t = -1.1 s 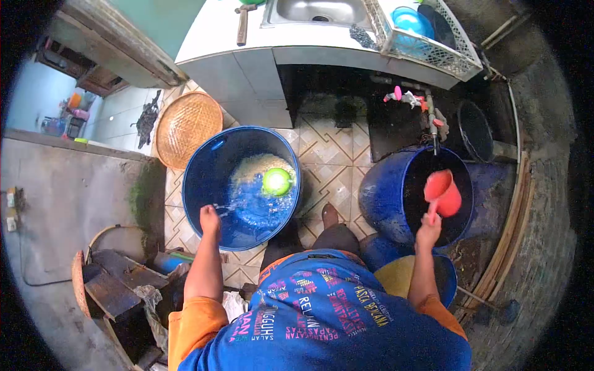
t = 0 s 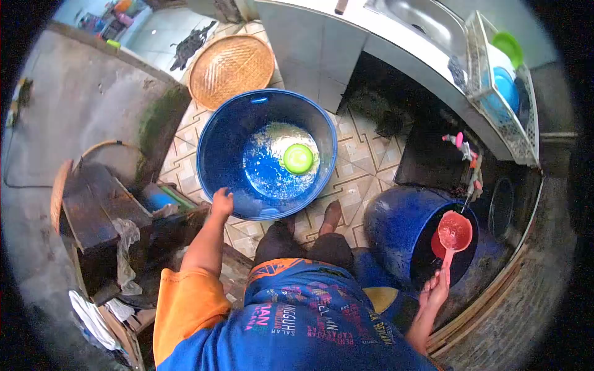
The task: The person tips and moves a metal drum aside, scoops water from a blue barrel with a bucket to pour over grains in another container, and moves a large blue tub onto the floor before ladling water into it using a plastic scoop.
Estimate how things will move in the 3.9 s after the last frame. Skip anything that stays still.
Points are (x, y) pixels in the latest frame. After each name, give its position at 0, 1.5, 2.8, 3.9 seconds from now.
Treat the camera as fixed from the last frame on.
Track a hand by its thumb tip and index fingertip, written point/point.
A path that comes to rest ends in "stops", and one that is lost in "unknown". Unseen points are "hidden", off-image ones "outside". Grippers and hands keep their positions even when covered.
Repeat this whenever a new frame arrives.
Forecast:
large blue plastic tub: (267, 155) (257, 152) (288, 150) (249, 162)
red plastic water scoop: (452, 235) (263, 169) (425, 224) (229, 172)
left hand: (231, 191)/(226, 187) (272, 181)/(277, 183) (271, 192)/(265, 189) (212, 212)/(213, 209)
right hand: (445, 267)/(446, 259) (299, 206)/(294, 198) (417, 225)/(416, 226) (256, 177)/(254, 177)

